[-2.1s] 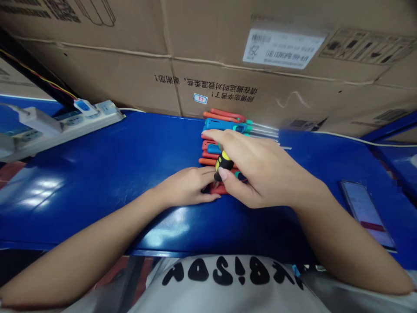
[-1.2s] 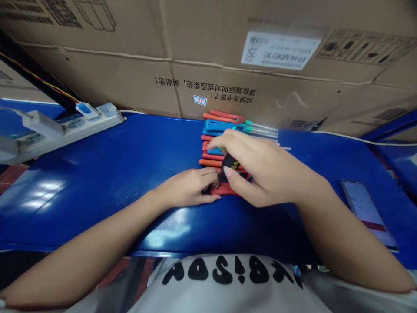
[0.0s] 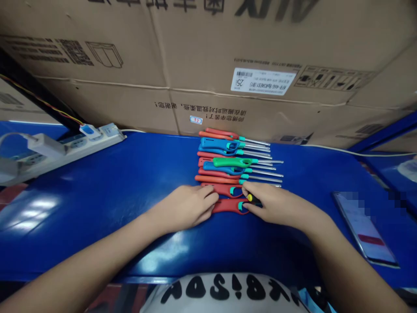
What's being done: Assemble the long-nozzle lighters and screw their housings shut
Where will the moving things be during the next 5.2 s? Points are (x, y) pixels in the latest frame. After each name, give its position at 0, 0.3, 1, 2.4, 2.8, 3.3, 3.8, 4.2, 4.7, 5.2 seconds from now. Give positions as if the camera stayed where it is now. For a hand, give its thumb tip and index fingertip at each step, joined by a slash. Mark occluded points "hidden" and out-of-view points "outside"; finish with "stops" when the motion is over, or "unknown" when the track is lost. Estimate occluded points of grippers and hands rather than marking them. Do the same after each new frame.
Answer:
black and yellow screwdriver: (252, 199) (252, 198) (252, 200) (219, 165) (218, 170) (216, 162) (212, 169) (208, 175) (209, 172) (208, 176)
red long-nozzle lighter: (228, 190) (228, 190) (228, 190) (225, 196) (223, 198) (224, 197) (221, 198) (218, 198) (214, 200) hidden
left hand: (212, 207)/(209, 206) (216, 205)/(207, 206) (209, 197)/(202, 204) (208, 202)/(211, 192) (210, 204)/(217, 193) (210, 204)/(213, 197) stops
right hand: (247, 202)/(250, 203) (246, 202)/(247, 200) (247, 202)/(247, 200) (201, 167)/(207, 167) (201, 169)/(208, 172) (203, 159)/(209, 163) (194, 172)/(198, 173) (203, 170)/(204, 171) (205, 173)/(200, 169) (202, 180)/(204, 177)

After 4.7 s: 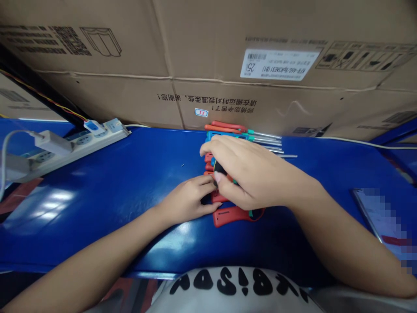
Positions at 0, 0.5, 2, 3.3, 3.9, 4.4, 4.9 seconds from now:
black and yellow screwdriver: (218, 170) (217, 173) (221, 175) (225, 172) (226, 173) (233, 172) (228, 137)
red long-nozzle lighter: (222, 197) hidden (223, 197) (226, 196) (229, 197) (233, 197) (241, 195)
left hand: (218, 203)/(223, 194) (219, 203)/(222, 196) (219, 203)/(222, 196) (220, 203)/(222, 194) (220, 202)/(217, 197) stops
right hand: (213, 171)/(208, 166) (210, 179)/(212, 175) (216, 178)/(219, 176) (217, 174)/(220, 170) (218, 178)/(213, 167) (228, 175)/(227, 171) (222, 142)/(219, 141)

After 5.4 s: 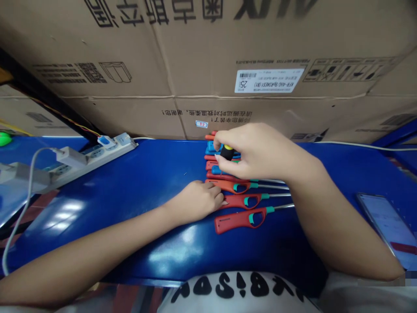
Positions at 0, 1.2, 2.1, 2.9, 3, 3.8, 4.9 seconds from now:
black and yellow screwdriver: (227, 153) (213, 161) (212, 163) (207, 171) (212, 178) (215, 172) (214, 177)
red long-nozzle lighter: (242, 201) (242, 201) (240, 201) (240, 201) (241, 207) (242, 208) (240, 212)
orange long-nozzle lighter: (233, 186) (233, 186) (233, 186) (212, 195) (213, 195) (220, 195) (217, 196)
left hand: (224, 203)/(214, 202) (222, 202)/(216, 203) (185, 165)/(180, 172) (217, 201)/(219, 191) (227, 213)/(223, 188) (226, 207)/(224, 186) (214, 200)/(218, 193)
right hand: (222, 155)/(223, 155) (208, 163)/(205, 158) (209, 166)/(211, 166) (204, 174)/(202, 168) (203, 179)/(208, 175) (208, 174)/(209, 172) (209, 176)/(209, 174)

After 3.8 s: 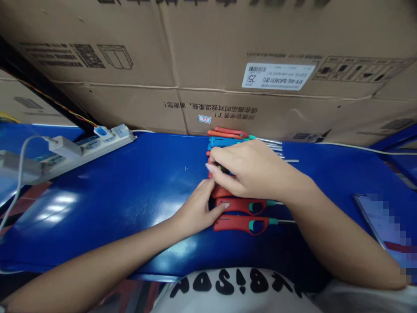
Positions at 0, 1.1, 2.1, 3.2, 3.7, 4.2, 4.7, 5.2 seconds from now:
black and yellow screwdriver: (220, 169) (219, 173) (221, 169) (223, 170) (222, 170) (221, 171) (228, 160) (244, 152)
orange long-nozzle lighter: (224, 192) (221, 193) (223, 194) (224, 194) (225, 193) (223, 194) (242, 193) (244, 197)
red long-nozzle lighter: (227, 176) (227, 176) (227, 176) (227, 176) (227, 176) (227, 176) (227, 176) (238, 182)
left hand: (228, 204)/(226, 183) (216, 197)/(220, 190) (219, 198)/(217, 192) (219, 198)/(217, 191) (219, 198)/(216, 191) (219, 198)/(213, 192) (218, 195)/(216, 193) (221, 191)/(214, 191)
right hand: (214, 170)/(213, 168) (214, 172)/(214, 171) (217, 170)/(218, 169) (218, 170)/(217, 166) (215, 170)/(217, 167) (219, 175)/(208, 160) (229, 167)/(231, 164) (243, 158)/(250, 157)

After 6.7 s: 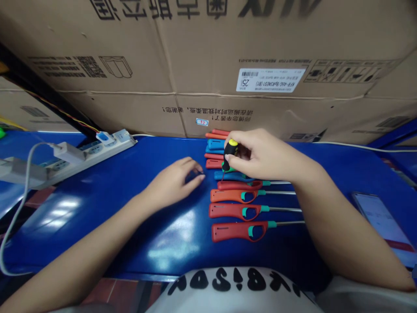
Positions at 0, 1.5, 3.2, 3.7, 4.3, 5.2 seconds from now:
black and yellow screwdriver: (229, 155) (224, 163) (216, 177) (219, 178) (222, 180) (223, 179)
red long-nozzle lighter: (242, 185) (229, 186) (221, 200) (221, 201) (222, 201) (224, 202)
left hand: (203, 176)/(201, 174) (217, 191)/(217, 183) (220, 204)/(218, 200) stops
right hand: (230, 159)/(236, 158) (221, 159)/(222, 157) (215, 177)/(211, 169) (214, 178)/(214, 174) (213, 181)/(214, 177) (218, 180)/(214, 174)

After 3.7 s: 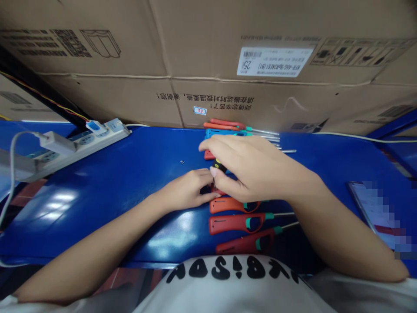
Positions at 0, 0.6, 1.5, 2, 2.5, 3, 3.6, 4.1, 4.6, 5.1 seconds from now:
black and yellow screwdriver: (218, 168) (221, 170) (222, 168) (221, 167) (224, 170) (224, 172) (272, 142) (268, 147) (264, 151) (258, 155)
red long-nozzle lighter: (220, 191) (221, 192) (224, 192) (224, 191) (235, 185) (236, 185) (242, 187) stops
left hand: (218, 194)/(219, 190) (218, 194)/(219, 189) (218, 195)/(219, 190) (219, 195)/(219, 191) (219, 195)/(220, 190) (219, 194)/(217, 192) (218, 188)/(217, 191) (224, 187)/(210, 189) (225, 188)/(210, 189) (220, 185)/(212, 191)
right hand: (213, 167)/(212, 164) (212, 170)/(213, 167) (217, 170)/(213, 164) (215, 169)/(216, 165) (220, 175)/(214, 169) (221, 178)/(208, 167) (260, 148)/(269, 154) unknown

